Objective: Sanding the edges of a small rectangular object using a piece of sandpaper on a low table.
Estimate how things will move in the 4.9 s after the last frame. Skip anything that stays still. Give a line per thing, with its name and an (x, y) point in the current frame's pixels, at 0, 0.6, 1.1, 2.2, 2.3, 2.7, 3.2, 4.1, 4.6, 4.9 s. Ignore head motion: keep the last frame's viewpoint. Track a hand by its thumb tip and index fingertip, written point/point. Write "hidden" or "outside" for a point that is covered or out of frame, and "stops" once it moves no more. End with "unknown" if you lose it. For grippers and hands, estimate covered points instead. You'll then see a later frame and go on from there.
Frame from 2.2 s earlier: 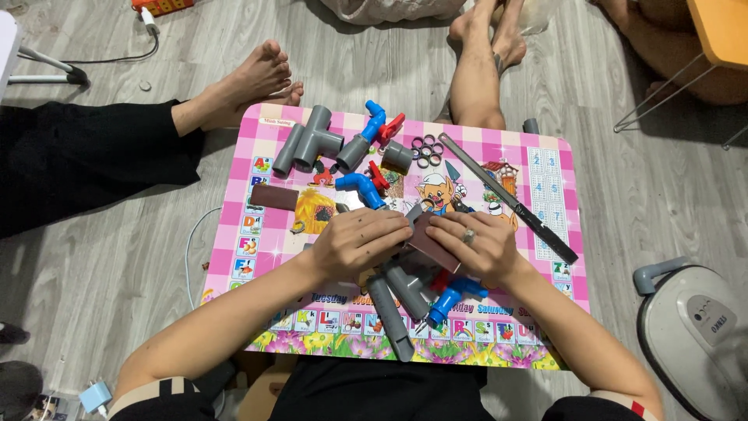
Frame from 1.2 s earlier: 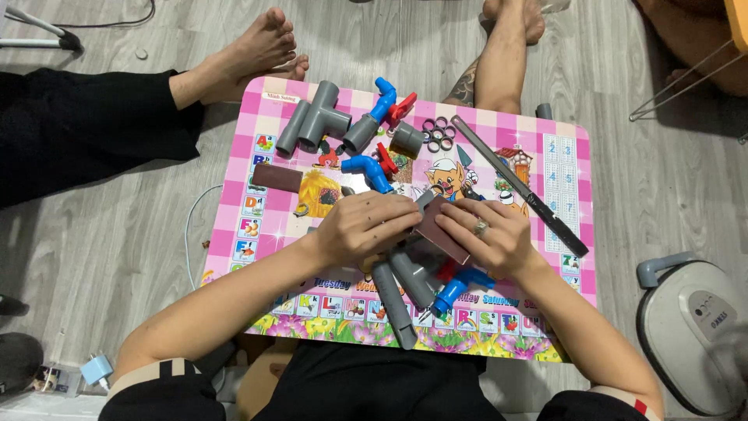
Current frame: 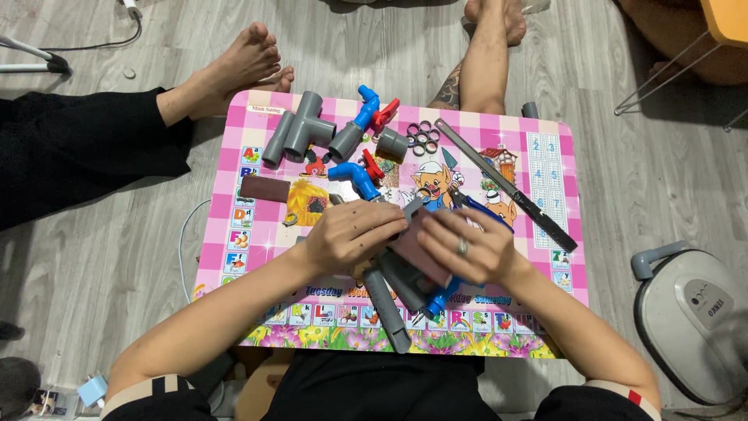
large folded maroon sandpaper sheet: (425, 247) (426, 252) (424, 247) (429, 239) (426, 252) (431, 237) (428, 247) (451, 217) (445, 218) (452, 214)
small gray rectangular plastic piece: (411, 209) (406, 212) (405, 210) (407, 209) (408, 212) (406, 208) (407, 210) (395, 201) stops
left hand: (393, 234)/(406, 225) (387, 239)/(402, 227) (388, 238)/(401, 223) (393, 238)/(402, 226) (390, 236)/(403, 227) (393, 238)/(403, 225) (396, 241)/(404, 228) (392, 220)/(395, 204) (391, 212)/(399, 194) (391, 211)/(404, 199)
right hand: (422, 250)/(415, 238) (426, 252)/(414, 246) (428, 248)/(419, 235) (425, 236)/(420, 227) (430, 252)/(419, 244) (430, 233)/(424, 224) (429, 245)/(423, 236) (452, 224)/(451, 206) (453, 235)/(447, 214) (460, 238)/(447, 217)

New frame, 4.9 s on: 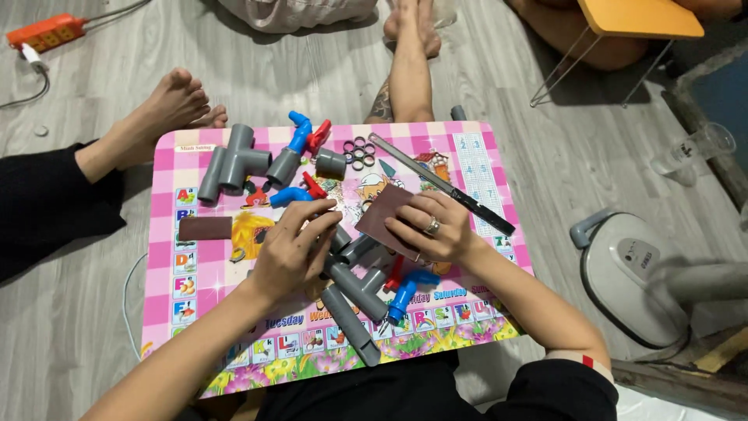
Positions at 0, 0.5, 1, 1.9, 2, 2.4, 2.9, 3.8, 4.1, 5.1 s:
large folded maroon sandpaper sheet: (393, 220) (391, 213) (382, 218) (378, 223) (378, 223) (380, 229) (383, 218) stops
left hand: (333, 227)/(343, 214) (337, 227)/(350, 215) (344, 229)/(352, 213) (342, 234)/(349, 217) (342, 236)/(351, 218) (343, 238)/(357, 221) (341, 235)/(358, 220) (345, 237)/(360, 223) (343, 235)/(359, 221) (341, 234)/(353, 219)
right hand: (403, 242)/(390, 224) (397, 219)/(380, 216) (390, 233)/(368, 221) (379, 238)/(357, 233) (377, 240)/(358, 235) (371, 246)/(354, 244) (376, 233)/(362, 232) stops

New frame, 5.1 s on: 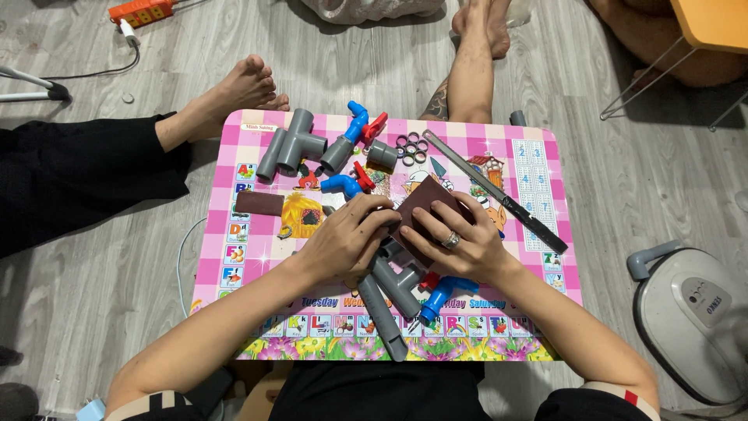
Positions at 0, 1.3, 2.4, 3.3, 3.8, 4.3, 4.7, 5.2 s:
large folded maroon sandpaper sheet: (430, 213) (436, 223) (430, 220) (425, 224) (429, 214) (422, 225) (417, 233) (404, 241)
right hand: (418, 236)/(402, 230) (423, 232)/(412, 230) (411, 238)/(400, 235) (408, 242)/(393, 236) (409, 232)/(398, 231) (411, 239)/(401, 239) (404, 246)/(391, 245) (415, 269)/(388, 253)

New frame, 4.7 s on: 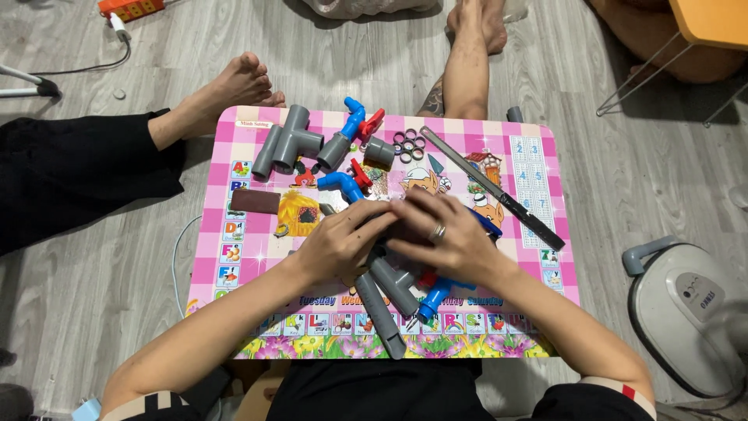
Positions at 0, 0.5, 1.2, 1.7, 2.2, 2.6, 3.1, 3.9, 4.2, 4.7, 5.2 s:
large folded maroon sandpaper sheet: (416, 232) (403, 240) (402, 253) (410, 242) (412, 245) (405, 255) (411, 240) (422, 229) (417, 239) (424, 229) (424, 232)
left hand: (381, 226)/(402, 213) (373, 231)/(390, 215) (383, 237)/(394, 226) (384, 237)/(397, 225) (382, 233)/(395, 222) (385, 234)/(396, 223) (384, 236)/(398, 227) stops
right hand: (402, 245)/(389, 244) (414, 268)/(386, 252) (400, 260)/(391, 256) (414, 254)/(400, 244) (413, 255)/(407, 244) (401, 262)/(395, 254) (414, 256)/(405, 246) (420, 235)/(412, 230) (420, 243)/(407, 238) (424, 231)/(417, 226) (422, 233)/(415, 228)

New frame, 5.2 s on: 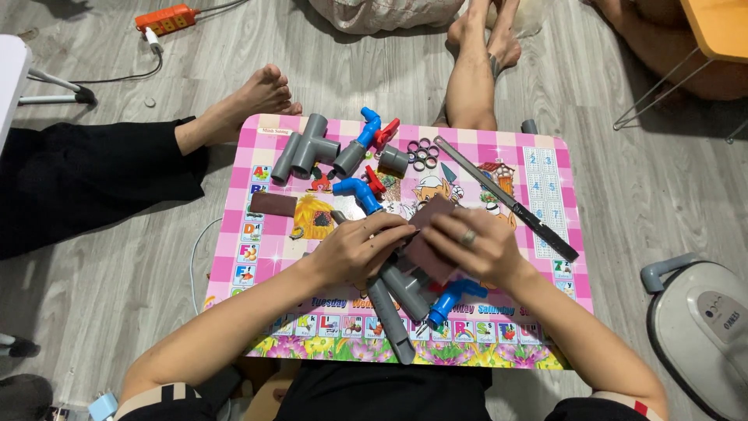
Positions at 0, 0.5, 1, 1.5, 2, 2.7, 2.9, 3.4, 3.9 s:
large folded maroon sandpaper sheet: (435, 237) (429, 245) (439, 229) (433, 238) (434, 234) (454, 212) (450, 218) (444, 225) (435, 240)
right hand: (433, 238)/(426, 233) (425, 243)/(420, 240) (437, 228)/(433, 224) (429, 235)/(426, 232) (433, 232)/(424, 228) (460, 204)/(452, 200) (455, 215)/(443, 205) (449, 222)/(427, 212) (436, 242)/(413, 229)

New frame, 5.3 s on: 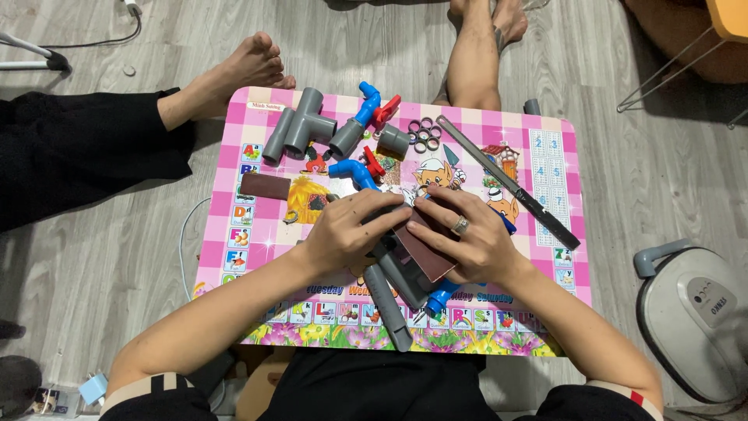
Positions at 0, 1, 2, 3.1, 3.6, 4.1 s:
large folded maroon sandpaper sheet: (428, 242) (428, 246) (434, 242) (430, 254) (430, 258) (429, 250)
left hand: (393, 217)/(412, 211) (404, 236)/(409, 217) (401, 232)/(411, 219) (403, 228)/(415, 216) (405, 231)/(415, 221) (405, 243)/(414, 228)
right hand: (427, 255)/(409, 226) (428, 231)/(406, 223) (435, 232)/(415, 218) (428, 241)/(409, 232) (424, 246)/(410, 238) (426, 246)/(419, 240)

